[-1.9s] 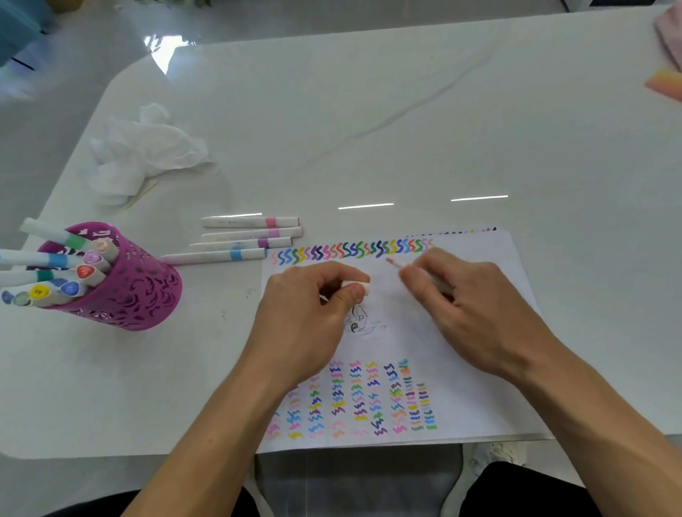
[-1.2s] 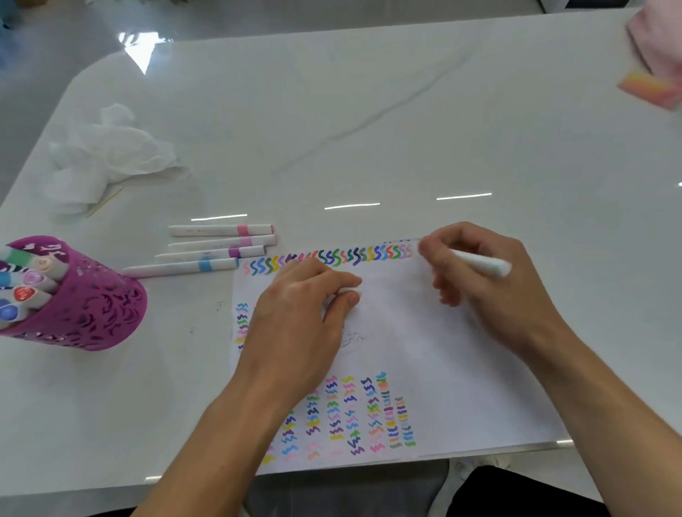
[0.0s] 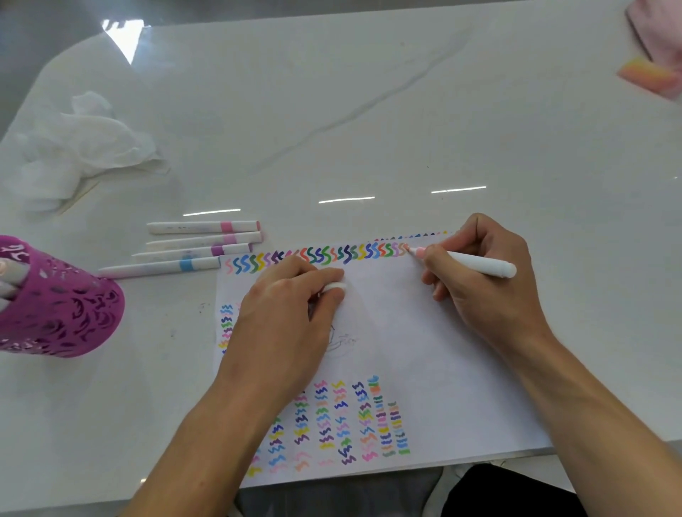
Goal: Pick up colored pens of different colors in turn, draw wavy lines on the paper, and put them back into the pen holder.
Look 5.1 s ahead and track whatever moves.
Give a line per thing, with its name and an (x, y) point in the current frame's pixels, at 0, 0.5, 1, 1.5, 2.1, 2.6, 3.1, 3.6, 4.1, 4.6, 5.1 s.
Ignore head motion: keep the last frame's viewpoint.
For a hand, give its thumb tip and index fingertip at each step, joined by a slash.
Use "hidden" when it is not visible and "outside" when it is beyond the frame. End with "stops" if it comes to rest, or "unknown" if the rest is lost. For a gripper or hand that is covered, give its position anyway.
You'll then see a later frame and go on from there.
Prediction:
white marker with peach band: (465, 261) (471, 260) (449, 236) (405, 268) (398, 293) (392, 292) (391, 290) (261, 259) outside outside outside
left hand: (341, 283)/(347, 268) (341, 281)/(346, 267) (333, 289)/(337, 267) (310, 275)/(326, 270) (305, 295)/(331, 301) (314, 298)/(340, 302) (321, 297)/(340, 292) (249, 252)/(241, 233) outside outside outside
right hand: (425, 247)/(451, 257) (426, 243)/(451, 249) (413, 235)/(398, 231) (370, 259)/(361, 259) (366, 285)/(363, 286) (362, 288)/(360, 295) (360, 288)/(351, 292) (376, 256)/(380, 258) (359, 278)/(360, 278) (362, 275)/(362, 273) (369, 274)/(366, 272)

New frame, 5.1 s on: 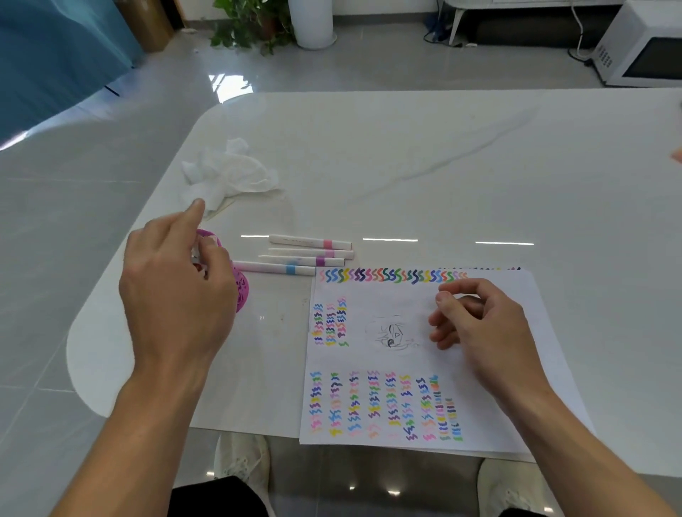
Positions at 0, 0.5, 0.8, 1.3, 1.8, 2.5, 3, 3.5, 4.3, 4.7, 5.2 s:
white marker with light blue band: (275, 269) (275, 269) (275, 269) (291, 259) (374, 248) (511, 303) (523, 309) (530, 312) stops
left hand: (206, 239)/(198, 203) (298, 266)/(311, 245) (305, 273)/(316, 259) (298, 259)/(308, 247) (354, 249)/(371, 226) (429, 306)/(437, 297) (435, 311)/(446, 314) (443, 313)/(453, 323) (451, 310)/(449, 336) (446, 308)/(440, 338) (442, 305)/(442, 334)
right hand: (442, 293)/(439, 291) (453, 290)/(451, 287) (460, 293)/(457, 289) (459, 296)/(456, 291) (443, 303)/(435, 309) (478, 286)/(460, 296) (462, 293)/(454, 307) (456, 300)/(458, 314) (450, 291)/(465, 317) (458, 287)/(464, 312) (459, 283)/(461, 305)

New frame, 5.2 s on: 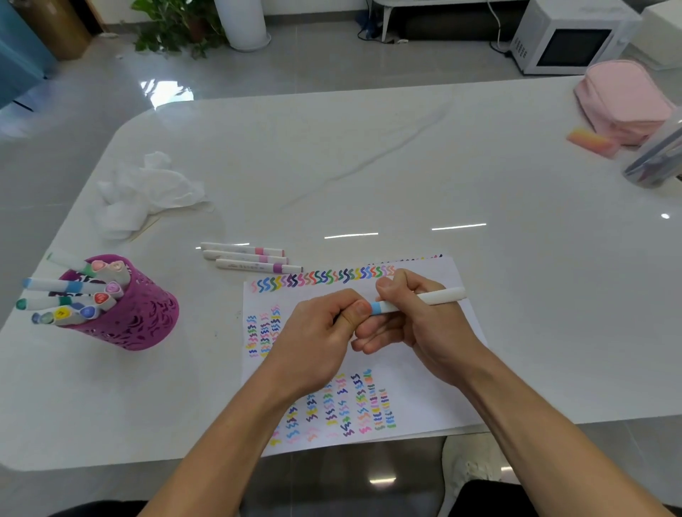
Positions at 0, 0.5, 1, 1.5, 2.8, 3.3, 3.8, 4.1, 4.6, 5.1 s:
white marker with light blue band: (418, 301) (412, 297) (408, 298) (385, 309) (409, 282) (438, 274) (443, 277) stops
left hand: (363, 301)/(365, 329) (366, 297)/(368, 330) (360, 296)/(359, 331) (349, 300)/(352, 316) (346, 291)/(352, 300) (346, 302)/(347, 300) (345, 308)/(346, 303) (345, 306)/(345, 303) (343, 306)/(345, 301) (339, 305)/(341, 297)
right hand: (376, 279)/(381, 299) (362, 283)/(371, 301) (360, 283)/(372, 307) (352, 315)/(358, 309) (400, 282)/(384, 272) (404, 257)/(407, 269) (414, 270)/(417, 272) (410, 266)/(416, 271) (411, 273)/(415, 277) (415, 268)/(419, 259)

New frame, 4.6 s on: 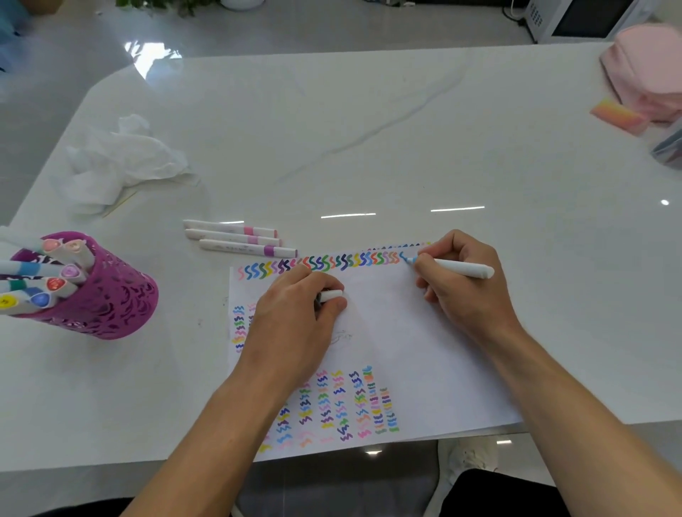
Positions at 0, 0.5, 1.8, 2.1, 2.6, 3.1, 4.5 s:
white marker with light blue band: (452, 267) (456, 266) (373, 273) (371, 282) (199, 227) outside (5, 255)
left hand: (342, 295)/(345, 289) (338, 293)/(340, 284) (306, 286)/(316, 280) (310, 287)/(321, 282) (182, 218)/(164, 201) outside (246, 247)/(254, 226)
right hand: (419, 259)/(423, 263) (424, 254)/(429, 244) (338, 267)/(334, 277) (333, 276)/(328, 283) (332, 260)/(336, 261) (348, 259)/(350, 261) (377, 259)/(368, 260)

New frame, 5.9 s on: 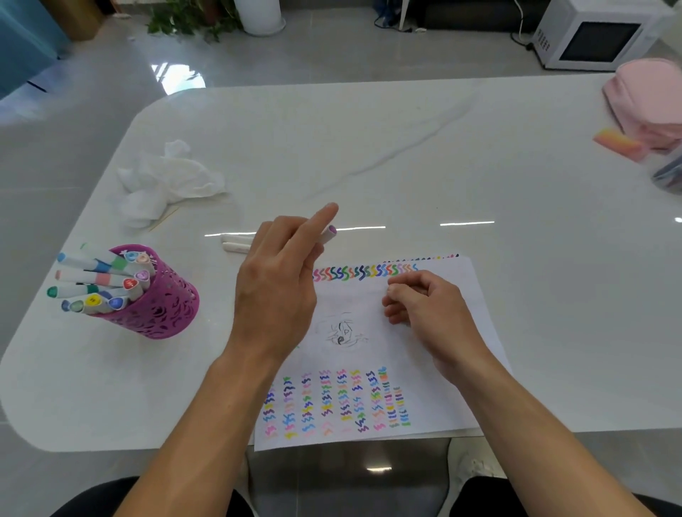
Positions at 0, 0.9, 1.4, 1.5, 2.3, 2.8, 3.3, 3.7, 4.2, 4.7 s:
white marker with purple band: (309, 241) (397, 313) (398, 322) (401, 323) (442, 269) (466, 276) (462, 278) (466, 280) (483, 261) (432, 259)
left hand: (314, 240)/(328, 204) (364, 302)/(374, 308) (366, 307)/(376, 312) (365, 304)/(375, 303) (365, 292)/(372, 283) (357, 297)/(365, 287) (357, 299)/(365, 288) (359, 297)/(364, 285) (354, 296)/(360, 283) (347, 282)/(353, 269)
right hand: (392, 288)/(387, 283) (366, 315)/(377, 317) (375, 318)/(413, 333) (372, 314)/(417, 339) (439, 276)/(425, 252) (441, 268)/(441, 269) (437, 268)/(440, 275) (437, 271)/(446, 280) (454, 250)/(459, 252) (409, 259)/(402, 256)

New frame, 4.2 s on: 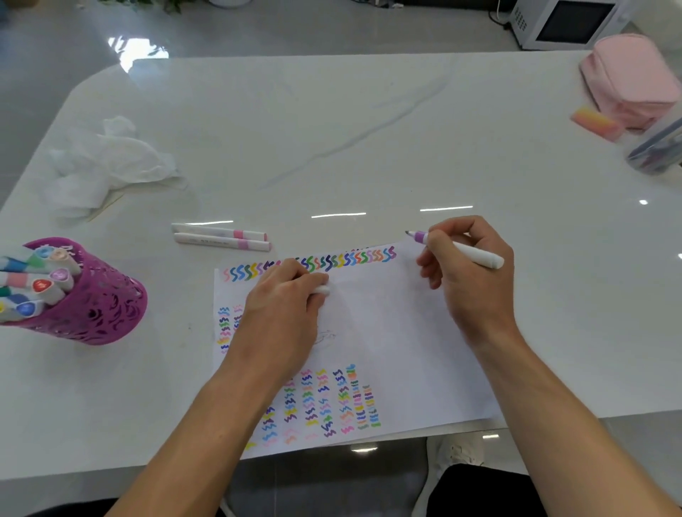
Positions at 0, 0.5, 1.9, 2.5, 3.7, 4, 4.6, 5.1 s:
white marker with purple band: (457, 248) (402, 247) (368, 253) (313, 242) hidden hidden hidden hidden
left hand: (321, 289)/(328, 275) (311, 274)/(317, 260) (301, 267)/(321, 280) (281, 251)/(285, 243) (50, 253)/(58, 222) (90, 251)/(67, 216) (237, 277)/(253, 241) (244, 268)/(245, 251)
right hand: (426, 237)/(432, 239) (378, 248)/(370, 244) (344, 255)/(349, 263) (332, 252)/(335, 255) (317, 264)/(319, 276) (321, 261)/(321, 277) (357, 257)/(357, 272) (366, 267)/(370, 287)

